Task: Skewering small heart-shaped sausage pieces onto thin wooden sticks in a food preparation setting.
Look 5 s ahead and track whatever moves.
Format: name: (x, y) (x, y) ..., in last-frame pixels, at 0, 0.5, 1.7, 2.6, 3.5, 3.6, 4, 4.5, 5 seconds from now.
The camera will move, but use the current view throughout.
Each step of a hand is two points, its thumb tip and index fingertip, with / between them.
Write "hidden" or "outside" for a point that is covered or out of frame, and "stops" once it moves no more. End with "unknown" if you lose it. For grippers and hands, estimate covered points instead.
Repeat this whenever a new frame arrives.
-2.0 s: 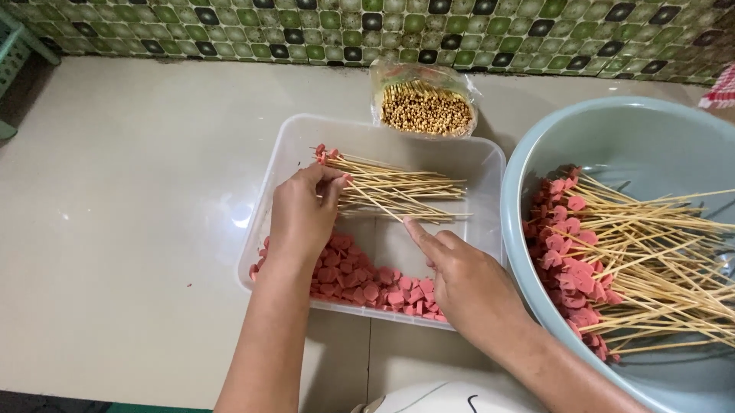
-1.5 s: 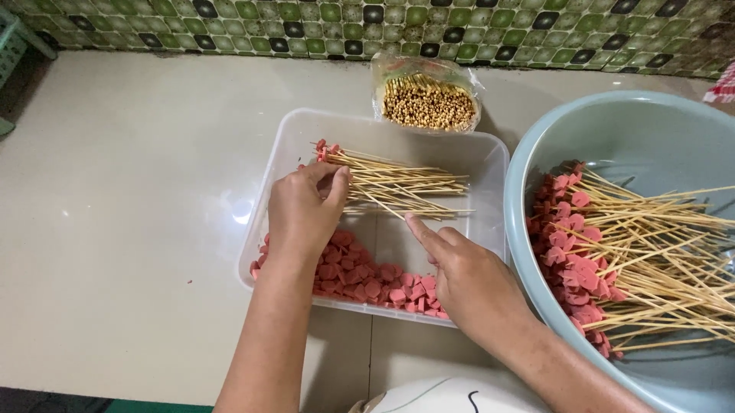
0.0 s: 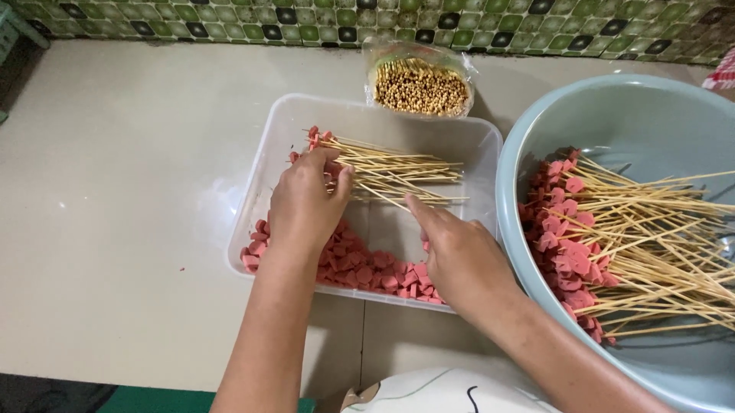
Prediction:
left hand: (348, 171)/(336, 157) (336, 189)/(326, 155) (360, 193)/(353, 169) (364, 184)/(374, 178) (375, 176)/(379, 171) (377, 174)/(380, 169) (380, 172)/(381, 167) (362, 176)/(372, 173) (392, 154)/(389, 145)
right hand: (439, 236)/(408, 200) (448, 232)/(409, 202) (445, 181)/(420, 181) (442, 178)/(422, 176) (452, 168)/(429, 167) (452, 170)/(430, 167) (452, 167)/(430, 163) (447, 164)/(442, 174) (444, 168)/(435, 174)

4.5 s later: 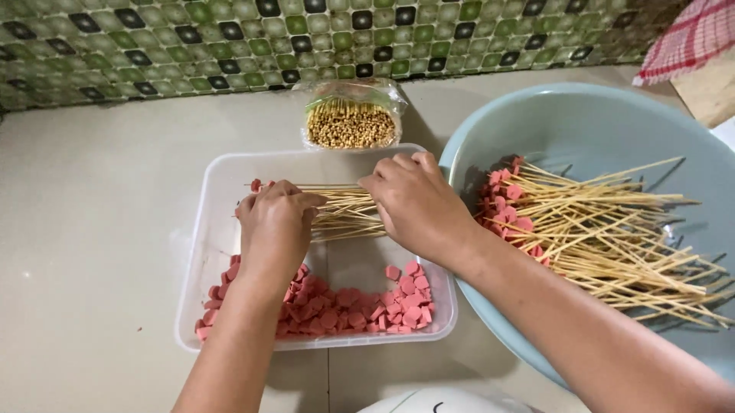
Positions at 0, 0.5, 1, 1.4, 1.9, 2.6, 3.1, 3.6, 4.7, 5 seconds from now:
left hand: (309, 213)/(320, 208) (331, 189)/(326, 180) (346, 156)/(344, 148) (350, 143)/(340, 146) (349, 148)/(343, 149) (340, 136)/(341, 144) (345, 127)/(336, 132) (334, 125)/(329, 113) (358, 142)/(353, 158) (386, 170)/(378, 170)
right hand: (380, 194)/(377, 204) (378, 198)/(372, 204) (380, 200)/(378, 204) (377, 204)/(378, 207) (378, 205)/(374, 204) (377, 206)/(375, 206) (374, 203)/(378, 211) (372, 207)/(378, 213) (370, 189)/(366, 191) (389, 162)/(382, 165)

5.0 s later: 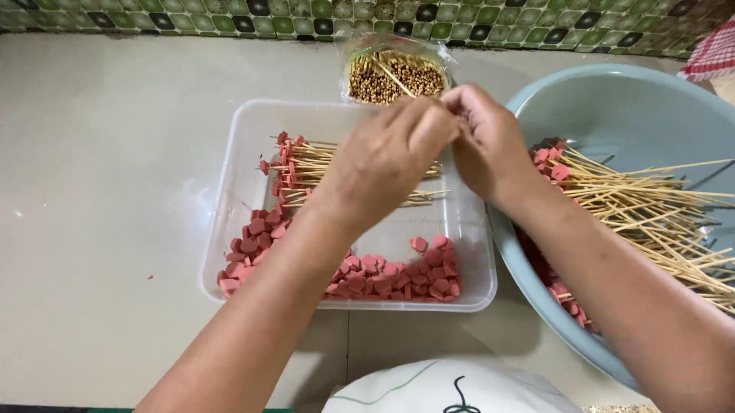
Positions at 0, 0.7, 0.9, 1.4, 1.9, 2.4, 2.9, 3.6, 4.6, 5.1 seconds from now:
thin wooden skewer: (427, 110) (432, 139) (433, 148) (411, 160) (404, 160) (395, 167) (394, 167) (395, 166) (383, 160) hidden
left hand: (446, 128)/(440, 126) (444, 238)/(428, 227) (426, 256)/(425, 246) (408, 261)/(418, 257) (372, 205)/(378, 184) (326, 154)/(309, 132) (317, 154)/(305, 129) (319, 149)/(313, 117) (314, 149)/(328, 154) (405, 211)/(386, 156)
right hand: (442, 122)/(432, 125) (424, 136)/(403, 110) (429, 149)/(404, 123) (422, 169)/(394, 147) (423, 172)/(396, 157) (424, 185)/(394, 172) (423, 185)/(392, 171) (421, 183)/(391, 173) (441, 203)/(425, 160) (478, 206)/(456, 140)

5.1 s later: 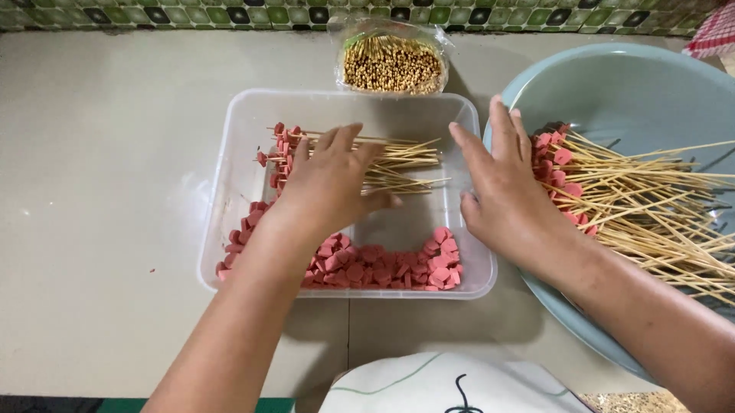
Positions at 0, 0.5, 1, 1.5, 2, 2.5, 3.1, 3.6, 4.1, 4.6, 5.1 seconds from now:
left hand: (402, 202)/(383, 145) (365, 174)/(362, 126) (363, 179)/(358, 140) (358, 184)/(358, 146) (350, 193)/(357, 149) (374, 201)/(355, 142) (371, 199)/(355, 143) (372, 200)/(353, 144) (359, 195)/(358, 148) (368, 159)/(363, 131) (380, 138)/(385, 135)
right hand: (477, 194)/(453, 127) (481, 178)/(435, 118) (478, 171)/(432, 139) (473, 171)/(434, 140) (420, 97)/(408, 90) (403, 88)/(429, 94) (423, 88)/(422, 97) (421, 91)/(416, 95) (411, 86)/(419, 96) (419, 102)/(417, 100) (414, 142)/(413, 143)

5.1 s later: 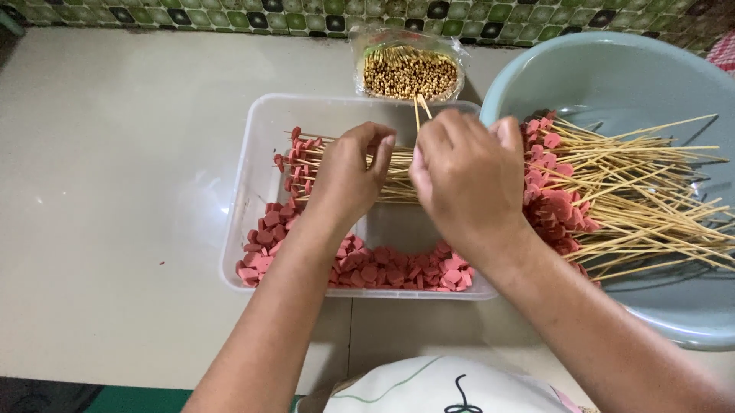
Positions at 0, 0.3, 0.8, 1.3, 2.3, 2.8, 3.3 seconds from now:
thin wooden skewer: (417, 117) (410, 155) (426, 180) (437, 154) (427, 177) (399, 174) (392, 183)
left hand: (395, 142)/(399, 140) (407, 116)/(419, 139) (430, 168)/(424, 164) (439, 179)/(428, 179) (418, 244)/(412, 226) (390, 273)/(387, 250) (385, 236)/(377, 234)
right hand: (428, 147)/(428, 149) (400, 220)/(412, 226) (430, 156)/(427, 146) (432, 129)/(433, 142) (421, 189)/(433, 186) (413, 192)/(409, 189) (407, 194)/(413, 204)

